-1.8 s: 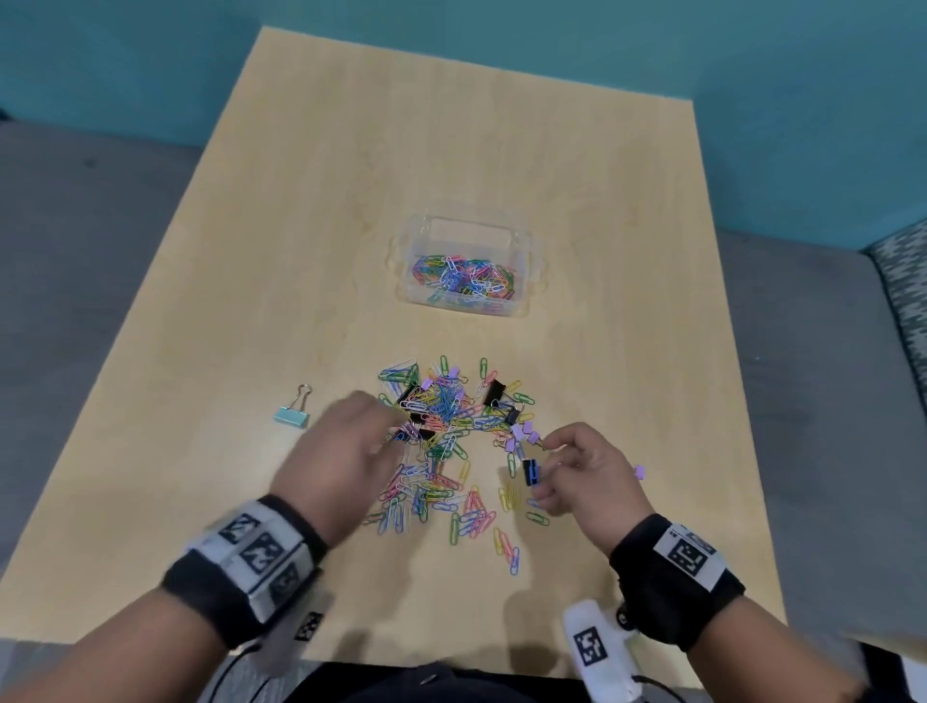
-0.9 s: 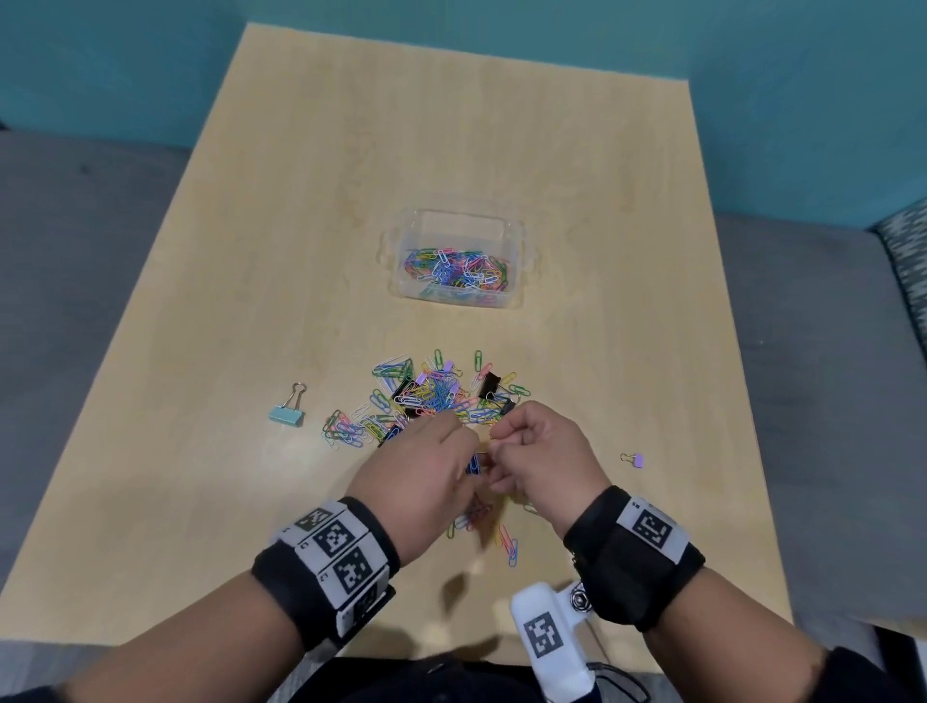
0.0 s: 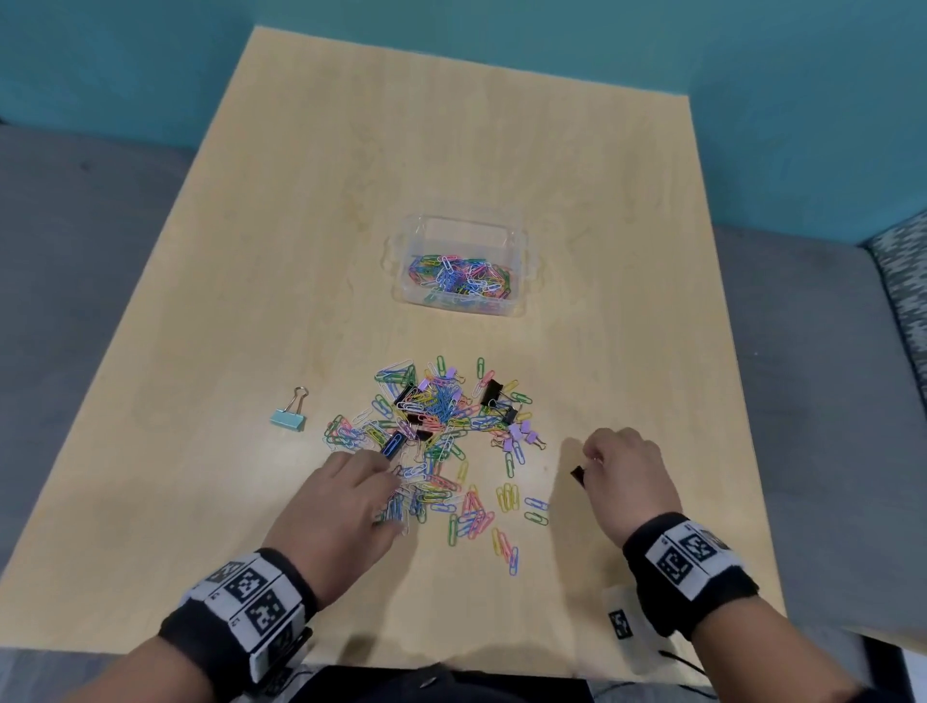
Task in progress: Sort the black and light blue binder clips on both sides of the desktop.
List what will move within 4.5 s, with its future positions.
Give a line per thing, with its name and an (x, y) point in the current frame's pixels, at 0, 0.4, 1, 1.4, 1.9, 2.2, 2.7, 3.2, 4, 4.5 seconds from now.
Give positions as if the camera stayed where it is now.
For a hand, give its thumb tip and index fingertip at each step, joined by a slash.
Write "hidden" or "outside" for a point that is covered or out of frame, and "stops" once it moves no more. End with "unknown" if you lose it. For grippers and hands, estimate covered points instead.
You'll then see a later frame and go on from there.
pile of colored paper clips: (442, 446) (442, 446) (442, 446) (442, 446) (442, 446) (446, 455) (431, 443) (408, 443) (375, 448) (363, 445)
left hand: (393, 529)/(390, 503) (392, 499)/(396, 481) (397, 507)/(406, 488) (394, 515)/(401, 497) (395, 528)/(402, 509) (397, 530)/(404, 510) (386, 529)/(394, 509) (375, 507)/(382, 481) (366, 493)/(388, 470) (360, 522)/(375, 499)
right hand: (603, 469)/(587, 462) (543, 500)/(514, 458) (554, 523)/(524, 487) (555, 542)/(517, 490) (559, 579)/(534, 510) (509, 540)/(496, 483) (456, 523)/(454, 472) (447, 527)/(447, 479) (428, 519)/(417, 466) (435, 507)/(422, 468)

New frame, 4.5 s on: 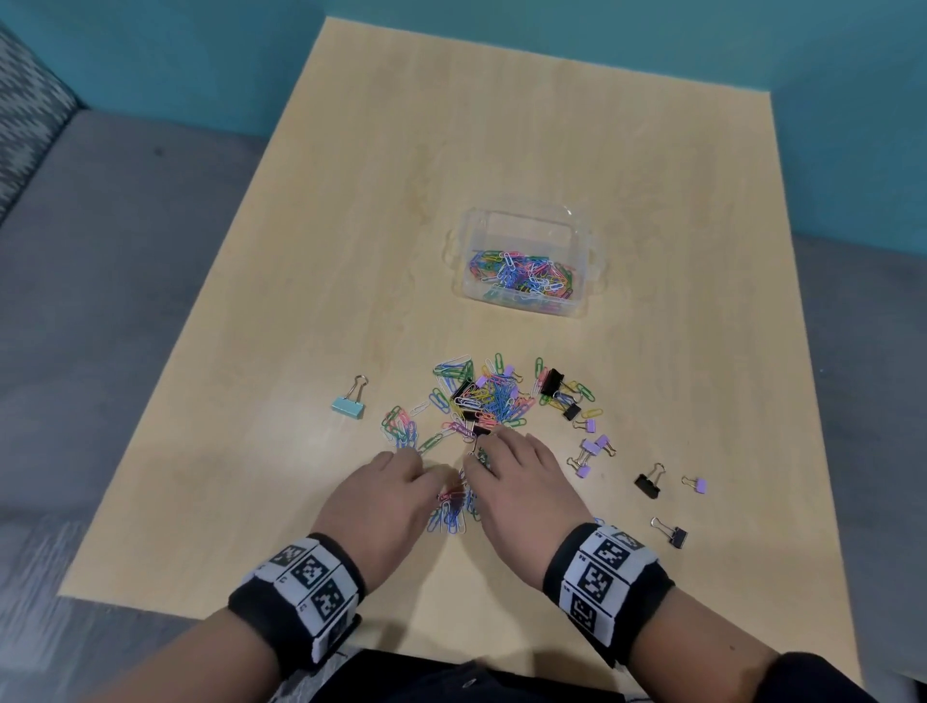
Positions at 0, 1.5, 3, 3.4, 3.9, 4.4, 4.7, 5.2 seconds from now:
small black binder clip: (481, 431) (481, 431) (481, 431) (481, 431) (481, 431) (486, 439) (489, 444) (515, 450)
pile of colored paper clips: (463, 442) (475, 456) (502, 452) (482, 461) (475, 463) (494, 449) stops
left hand: (416, 513)/(431, 492) (420, 486)/(411, 436) (470, 521)/(474, 468) (446, 499)/(438, 451) (446, 480)/(441, 441) (451, 438)/(475, 420) (465, 419)/(465, 407) (476, 407)/(473, 391)
right hand: (489, 505)/(478, 465) (525, 530)/(519, 478) (530, 515)/(508, 462) (516, 517)/(496, 457) (510, 503)/(486, 449) (514, 473)/(493, 448) (513, 464)/(496, 446) (533, 458)/(534, 455)

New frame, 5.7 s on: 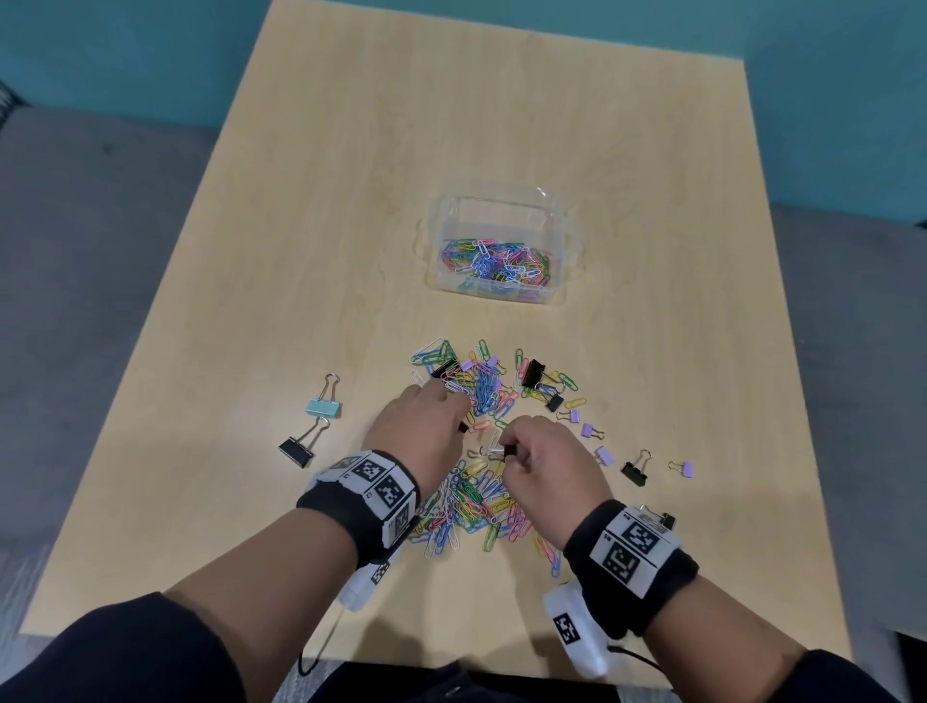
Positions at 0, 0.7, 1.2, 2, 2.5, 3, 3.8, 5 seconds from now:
large black binder clip: (443, 368) (443, 368) (448, 371) (449, 366) (411, 337) (363, 344) stops
small black binder clip: (504, 452) (366, 449) hidden hidden hidden hidden hidden hidden
small black binder clip: (462, 426) hidden hidden hidden hidden hidden hidden (344, 414)
left hand: (451, 428)/(453, 417) (331, 417)/(338, 413) (424, 371)/(455, 358) (431, 377)/(444, 364) (415, 356)/(410, 331) (452, 381)/(446, 330) (380, 375)/(400, 348) (445, 421)/(463, 373)
right hand: (515, 461)/(502, 453) (379, 444)/(378, 446) (510, 458)/(503, 448) (501, 449)/(493, 437) (512, 456)/(504, 449) (502, 462)/(496, 458) (521, 481)/(510, 468) (525, 480)/(516, 470)

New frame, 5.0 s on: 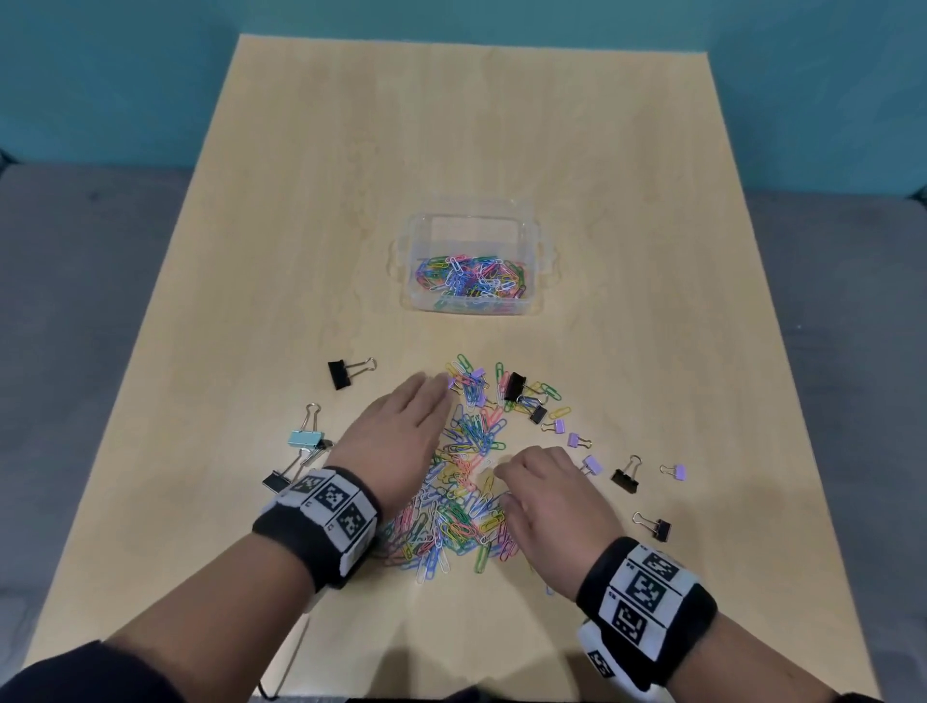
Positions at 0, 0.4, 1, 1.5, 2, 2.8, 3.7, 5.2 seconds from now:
large black binder clip: (514, 387) (514, 387) (514, 387) (514, 387) (514, 387) (520, 396) (619, 391) (618, 393)
small black binder clip: (537, 415) (537, 415) (550, 429) (553, 456) (547, 458) hidden hidden hidden
small purple binder clip: (449, 381) (401, 375) (387, 370) stops
small purple binder clip: (478, 374) (478, 374) (478, 374) (478, 374) (478, 374) (477, 374) hidden (364, 394)
cluster of purple binder clips: (578, 445) (559, 428) (575, 441) (579, 453) stops
left hand: (429, 443)/(444, 392) (398, 439)/(391, 395) (426, 466)/(414, 431) (426, 485)/(417, 447) (437, 483)/(431, 451) (477, 373)/(466, 364) (466, 379)/(478, 372) (334, 397)/(340, 387)
right hand: (510, 498)/(501, 487) (558, 494)/(550, 468) (586, 493)/(558, 438) (607, 518)/(566, 469) (563, 475)/(567, 467) (545, 410)/(529, 395) (598, 460)/(588, 453) (487, 400)/(484, 391)

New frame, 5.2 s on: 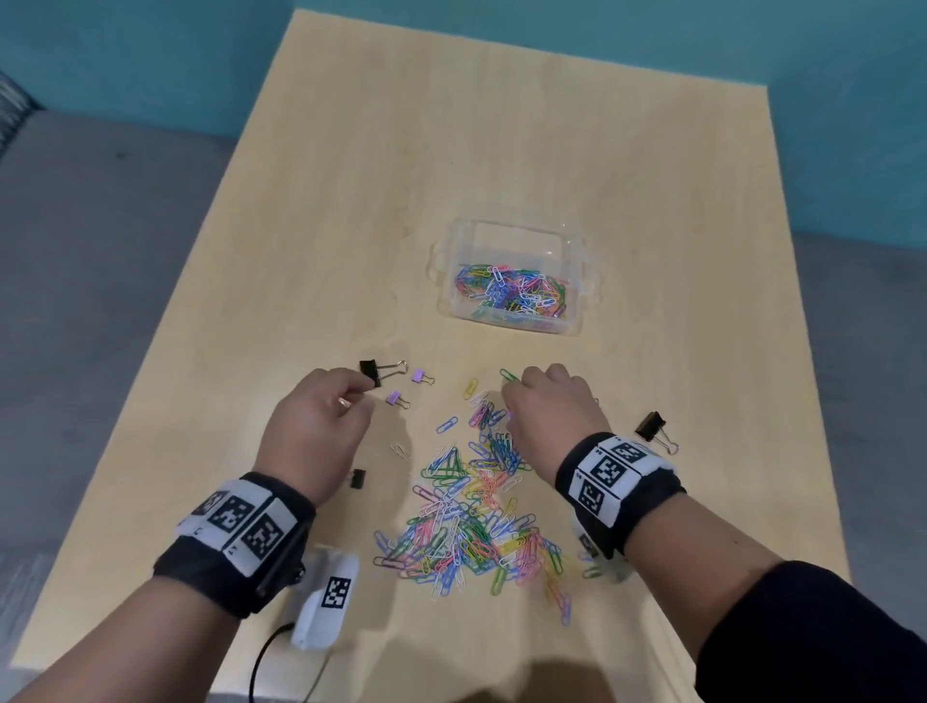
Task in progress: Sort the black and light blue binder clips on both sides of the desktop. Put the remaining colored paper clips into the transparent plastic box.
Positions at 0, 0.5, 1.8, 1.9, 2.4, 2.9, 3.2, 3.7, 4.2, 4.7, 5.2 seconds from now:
small purple binder clip: (479, 416) (479, 415) (384, 417) stops
pile of colored paper clips: (468, 519) (473, 520) (487, 517) (486, 518) (488, 521) (478, 527) (477, 528) (474, 519) (480, 522) stops
left hand: (368, 401)/(375, 390) (404, 555)/(419, 543) (483, 445)/(492, 396) (482, 450)/(488, 403) (476, 471)/(499, 426) (462, 512)/(471, 480) (455, 486)/(471, 443) (439, 535)/(452, 496) (399, 593)/(415, 548) (399, 609)/(415, 563) (443, 590)/(442, 504)
right hand: (518, 418)/(515, 409) (502, 415)/(491, 411) (539, 457)/(547, 405) (554, 452)/(575, 404) (535, 493)/(558, 438) (505, 525)/(502, 471) (509, 494)/(500, 436) (520, 584)/(502, 529) (651, 648)/(605, 596) (616, 655)/(597, 585) (527, 625)/(524, 532)

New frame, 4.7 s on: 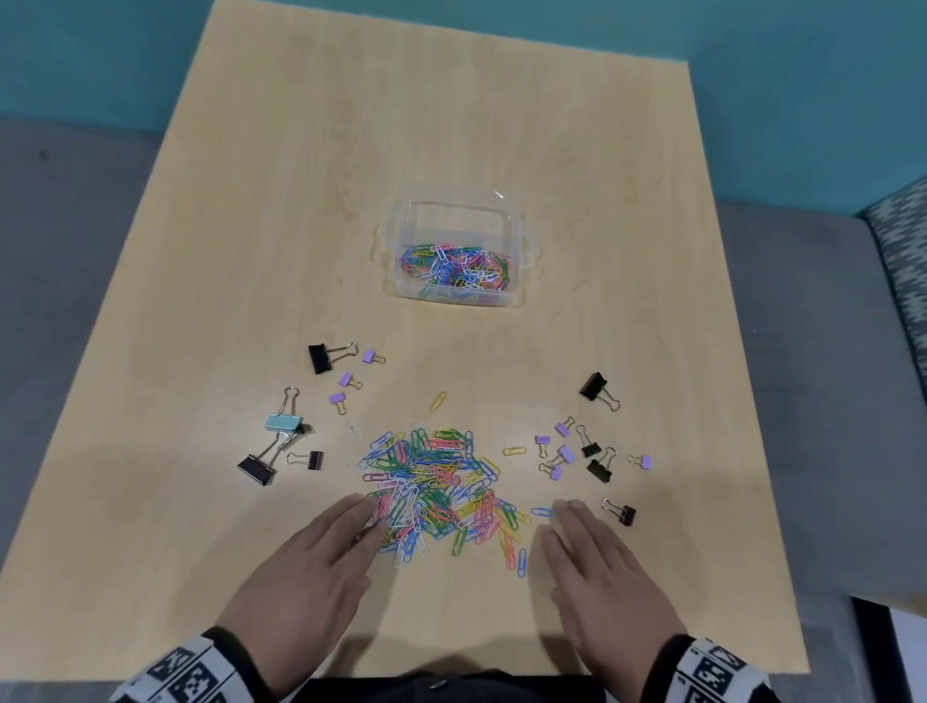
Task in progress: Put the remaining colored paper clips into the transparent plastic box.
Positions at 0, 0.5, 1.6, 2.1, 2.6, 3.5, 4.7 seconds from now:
pile of colored paper clips: (437, 490) (437, 487) (430, 476) (430, 476) (439, 486) (430, 483) (435, 471)
bunch of colored paper clips: hidden hidden (448, 435) (463, 236) (452, 266) stops
left hand: (362, 577)/(376, 534) (405, 555)/(400, 476) (409, 448)/(411, 435) (431, 244)/(440, 230) (409, 437)/(435, 395) (379, 576)/(375, 575) (427, 511)/(430, 431)
right hand: (572, 598)/(551, 537) (486, 579)/(480, 494) (476, 443)/(481, 444) (481, 245)/(480, 239) (486, 449)/(461, 407) (535, 615)/(518, 606) (449, 501)/(445, 431)

